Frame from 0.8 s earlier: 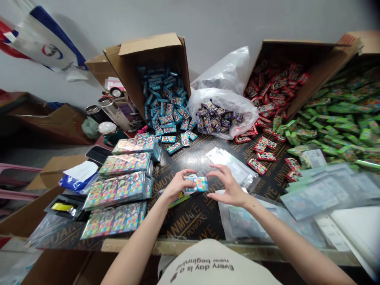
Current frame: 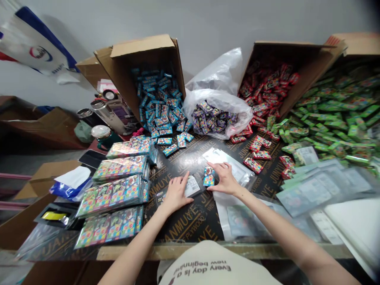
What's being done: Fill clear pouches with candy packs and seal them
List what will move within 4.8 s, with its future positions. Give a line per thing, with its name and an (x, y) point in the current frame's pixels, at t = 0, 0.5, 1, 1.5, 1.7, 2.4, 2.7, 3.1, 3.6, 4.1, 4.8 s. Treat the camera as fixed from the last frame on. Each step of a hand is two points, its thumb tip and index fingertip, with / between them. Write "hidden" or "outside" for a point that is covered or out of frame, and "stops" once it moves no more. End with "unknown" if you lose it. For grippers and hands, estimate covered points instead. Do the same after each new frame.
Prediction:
clear pouch with green and black printed card: (181, 190) (185, 184) (186, 194) (186, 197) (186, 197) (186, 197) (187, 197) (186, 195) (191, 194) (192, 197) (194, 201)
purple candy packs: hidden hidden (204, 118) (200, 150) (197, 158) (202, 188) (214, 183) (210, 188) (211, 189) (214, 191) (218, 194)
left hand: (193, 200)/(189, 172) (192, 194)/(187, 167) (194, 207)/(193, 179) (203, 179)/(194, 159) (201, 165)/(195, 154) (202, 178)/(198, 173) (200, 203)/(196, 177) (191, 205)/(191, 176) (193, 204)/(189, 174) (195, 208)/(191, 176) (197, 213)/(195, 181)
right hand: (209, 190)/(208, 164) (205, 194)/(206, 165) (192, 126)/(200, 111) (200, 149)/(204, 135) (201, 158)/(207, 139) (209, 200)/(205, 172) (215, 194)/(212, 171) (215, 202)/(209, 175) (215, 204)/(209, 176) (219, 207)/(211, 179) (224, 210)/(211, 182)

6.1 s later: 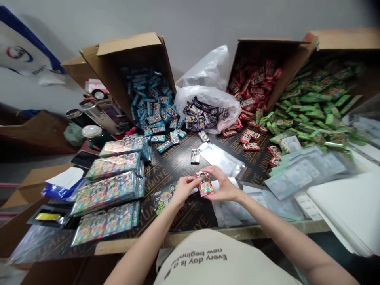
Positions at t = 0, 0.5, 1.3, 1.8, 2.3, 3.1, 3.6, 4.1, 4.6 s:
clear pouch with green and black printed card: (167, 197) (185, 190) (188, 191) (188, 190) (188, 190) (168, 202) (183, 197) (188, 198) (200, 206)
green candy packs: hidden hidden hidden (262, 116) (251, 124) (210, 162) (215, 179) (204, 192) hidden
single green candy pack: hidden hidden hidden hidden (242, 137) (236, 151) stops
left hand: (199, 179)/(200, 182) (190, 201)/(185, 171) (184, 197)/(187, 182) unknown
right hand: (208, 195)/(203, 172) (206, 203)/(198, 173) (270, 126)/(285, 117) (262, 121)/(272, 110) (248, 129)/(253, 119) (230, 146)/(230, 131) (213, 188)/(213, 166) (207, 209)/(201, 175) (204, 175)/(206, 176)

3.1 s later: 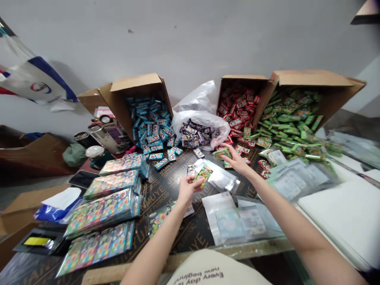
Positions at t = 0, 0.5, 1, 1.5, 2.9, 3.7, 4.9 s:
clear pouch with green and black printed card: (164, 217) (179, 212) (184, 213) (195, 219) (201, 224) (186, 215) (183, 211)
green candy packs: (204, 176) (209, 193) (199, 205) hidden hidden hidden hidden
left hand: (204, 180)/(201, 179) (194, 221)/(187, 194) (188, 226)/(183, 193) (183, 193)/(188, 196) (197, 205)/(196, 203) (179, 196)/(176, 194) (220, 199)/(218, 199)
right hand: (220, 160)/(220, 148) (208, 202)/(206, 180) (202, 223)/(196, 189) (198, 189)/(201, 190) (207, 200)/(204, 197) (226, 193)/(225, 189) (231, 189)/(228, 183)

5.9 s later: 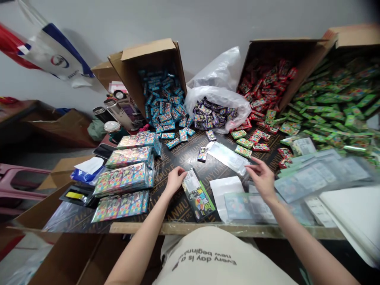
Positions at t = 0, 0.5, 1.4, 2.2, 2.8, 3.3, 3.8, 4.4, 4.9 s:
clear pouch with green and black printed card: (198, 194) (205, 196) (209, 202) (199, 164) (201, 201) (200, 203) (201, 202) (198, 202) (116, 207)
left hand: (185, 173)/(185, 173) (196, 175)/(195, 176) (206, 180)/(204, 179) (182, 177)/(178, 173) (201, 179)/(202, 179) (200, 185)/(202, 186) (197, 185)/(196, 186) (200, 191)/(196, 180) (133, 219)/(136, 204)
right hand: (249, 168)/(252, 158) (212, 168)/(218, 150) (204, 174)/(206, 154) (222, 166)/(228, 154) (209, 176)/(209, 164) (212, 187)/(207, 177) (196, 180)/(201, 182) (199, 175)/(201, 170) (208, 173)/(207, 171)

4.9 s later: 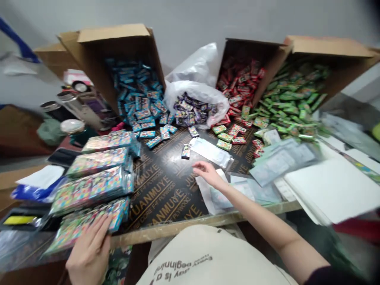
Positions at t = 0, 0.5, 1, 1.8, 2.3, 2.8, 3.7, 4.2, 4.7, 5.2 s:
clear pouch with green and black printed card: (233, 194) (233, 194) (235, 194) (235, 175) (199, 167) (188, 174) (184, 198) (176, 193) (173, 198) (182, 204)
left hand: (111, 233)/(113, 216) (161, 211)/(163, 195) (210, 182)/(206, 168) (196, 166)/(200, 166) (192, 175)/(185, 154) (181, 166)/(182, 163) (191, 192)/(194, 182) (186, 190)/(188, 179) unknown
right hand: (194, 170)/(192, 168) (228, 173)/(227, 167) (234, 193)/(233, 183) (240, 169)/(240, 173) (204, 167)/(202, 159) unknown

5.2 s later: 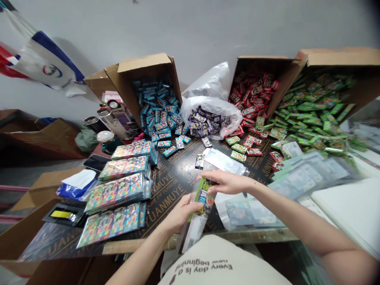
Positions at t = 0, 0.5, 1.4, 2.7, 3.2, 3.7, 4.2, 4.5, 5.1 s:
clear pouch with green and black printed card: (199, 212) (201, 195) (206, 197) (202, 183) (202, 186) (200, 186) (205, 197) (207, 202) (207, 204)
left hand: (204, 204)/(208, 196) (201, 185)/(200, 179) (208, 198)/(205, 181) (194, 185)/(196, 183) (195, 188)/(196, 184) (194, 187)/(192, 186) (201, 190)/(201, 182) (197, 181)/(200, 178) (202, 185)/(201, 183)
right hand: (208, 193)/(199, 184) (201, 182)/(200, 175) (205, 176)/(208, 173) (206, 180)/(205, 177) (207, 179)/(203, 181) (206, 203)/(203, 194) (211, 186)/(208, 179) (217, 172)/(210, 175) (212, 182)/(209, 181)

